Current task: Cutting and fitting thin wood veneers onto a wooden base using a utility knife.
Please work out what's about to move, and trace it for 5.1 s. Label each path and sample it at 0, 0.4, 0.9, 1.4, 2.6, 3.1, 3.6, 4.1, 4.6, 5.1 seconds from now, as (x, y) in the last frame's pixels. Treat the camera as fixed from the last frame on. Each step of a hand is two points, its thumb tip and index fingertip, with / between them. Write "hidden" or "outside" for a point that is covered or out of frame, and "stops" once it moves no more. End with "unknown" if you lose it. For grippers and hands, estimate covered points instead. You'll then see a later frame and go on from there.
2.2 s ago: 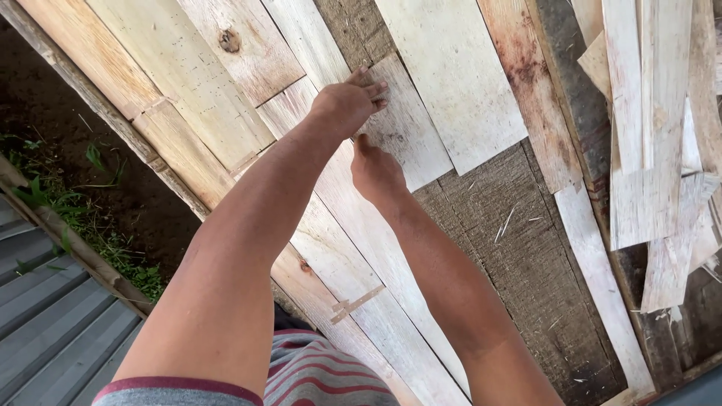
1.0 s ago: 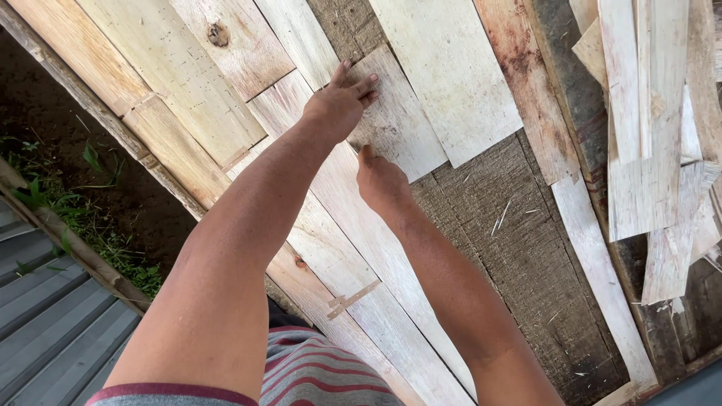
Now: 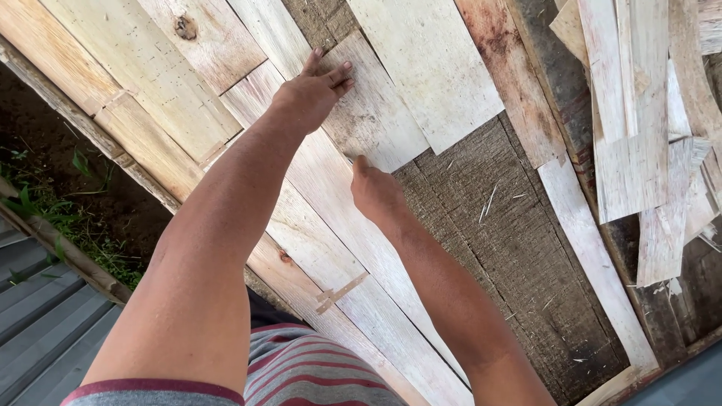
red utility knife: (351, 161) (362, 174) (364, 180) (372, 189) (340, 200) (290, 218) (370, 207) (379, 193) stops
thin veneer sliver: hidden hidden hidden hidden (324, 162) (277, 170) (269, 187) stops
left hand: (305, 112)/(353, 82) (302, 111)/(354, 82) (302, 109)/(351, 82) (302, 107)/(350, 81) (320, 129)/(342, 83) (304, 101)/(342, 84) (303, 89)/(321, 68) (306, 56)/(322, 53) (315, 51)/(326, 48) (316, 50)/(326, 48)
right hand: (359, 177)/(360, 164) (365, 193)/(370, 177) (369, 199)/(373, 184) (376, 211)/(380, 192) (331, 196)/(340, 202) (277, 219)/(284, 222) (356, 190)/(365, 203) (366, 178)/(380, 177) stops

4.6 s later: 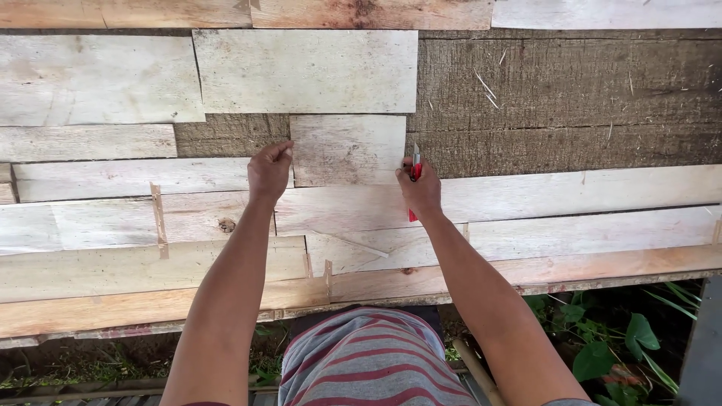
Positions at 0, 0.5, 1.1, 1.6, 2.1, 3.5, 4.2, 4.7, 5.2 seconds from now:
red utility knife: (416, 170) (418, 170) (417, 171) (429, 174) (419, 176) (415, 168) (418, 168) (428, 162) outside
left hand: (290, 152)/(293, 142) (290, 151)/(293, 143) (290, 151)/(293, 143) (344, 169)/(333, 130) (366, 182)/(359, 131) (370, 181)/(360, 133) (367, 178)/(358, 131) (380, 162)/(362, 126) (390, 76)/(370, 34)
right hand: (399, 172)/(404, 163) (400, 171)/(405, 162) (399, 172)/(404, 162) (412, 174)/(419, 164) (398, 182)/(409, 169) (400, 177)/(413, 169) (402, 176)/(415, 169) (410, 163)/(417, 166) outside

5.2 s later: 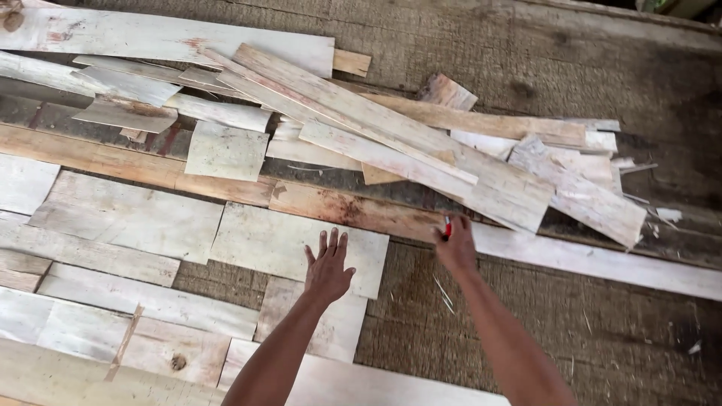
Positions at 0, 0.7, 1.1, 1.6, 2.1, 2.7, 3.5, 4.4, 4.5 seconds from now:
red utility knife: (448, 229) (450, 184) (465, 162) (463, 157) (472, 158) (494, 173) (386, 393) (353, 360) (355, 353)
narrow pale veneer strip: (387, 158) (360, 144) (366, 121) (345, 89) (359, 88) (388, 81) (206, 397) (157, 333) (160, 318)
long wide veneer sheet: (404, 138) (392, 133) (379, 113) (377, 108) (383, 119) (372, 128) (384, 222) stops
left hand: (353, 269)/(345, 235) (347, 245)/(336, 215) (332, 261)/(320, 231) (313, 268)/(298, 238) (320, 272)/(306, 242) (316, 293)/(305, 263) (243, 363)/(240, 353) (154, 302)/(150, 286) (157, 295)/(162, 276)
right hand: (432, 227)/(443, 219) (443, 186)/(448, 173) (456, 162)/(466, 164) (452, 155)/(459, 157) (461, 151)/(465, 154) (483, 153)/(487, 157) (369, 382)/(377, 368) (344, 339)/(354, 340) (346, 331)/(354, 333)

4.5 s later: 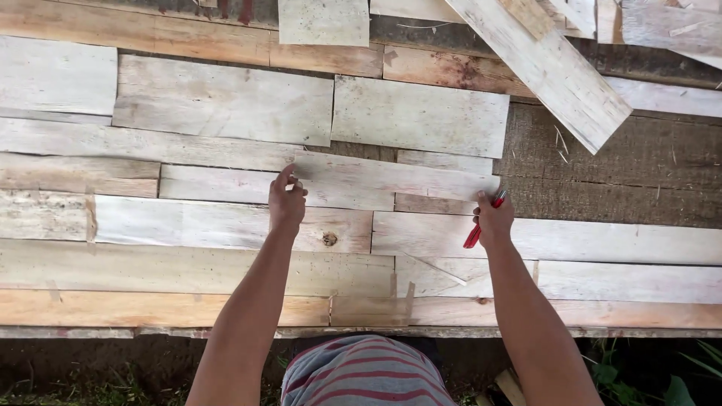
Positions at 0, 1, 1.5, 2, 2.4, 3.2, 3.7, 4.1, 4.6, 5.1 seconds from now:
red utility knife: (492, 209) (490, 193) (489, 193) (491, 193) (491, 191) (491, 191) (491, 192) stops
left hand: (297, 184)/(292, 166) (307, 184)/(303, 165) (301, 180)/(297, 162) (328, 178)/(323, 149) (327, 182)/(317, 152) (327, 184)/(315, 154) (298, 175)/(305, 147) stops
right hand: (479, 192)/(486, 193) (478, 182)/(498, 174) (474, 183)/(497, 173) (474, 185)/(498, 175) (474, 184)/(497, 174) (474, 185)/(496, 174) stops

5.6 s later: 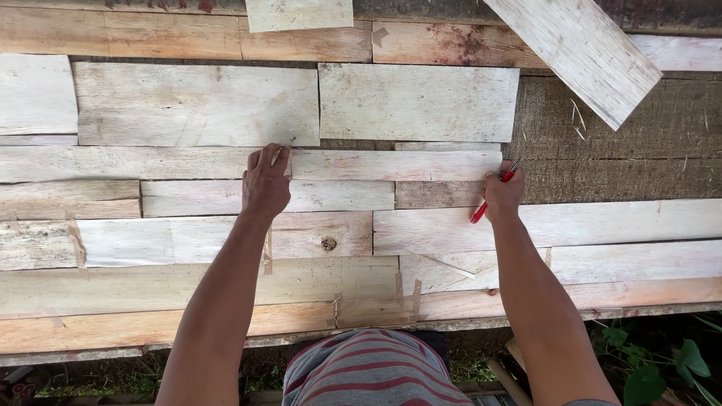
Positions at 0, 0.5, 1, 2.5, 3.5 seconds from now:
red utility knife: (504, 179) (503, 180) (500, 180) (401, 192) (400, 191)
left hand: (287, 179)/(287, 150) (297, 180)/(287, 149) (297, 180)/(288, 150) (381, 193)/(379, 157) (369, 187)/(382, 153)
right hand: (488, 174)/(502, 164) (487, 174)/(501, 165) (485, 172)/(500, 163) (396, 174)/(398, 186) (393, 169)/(397, 181)

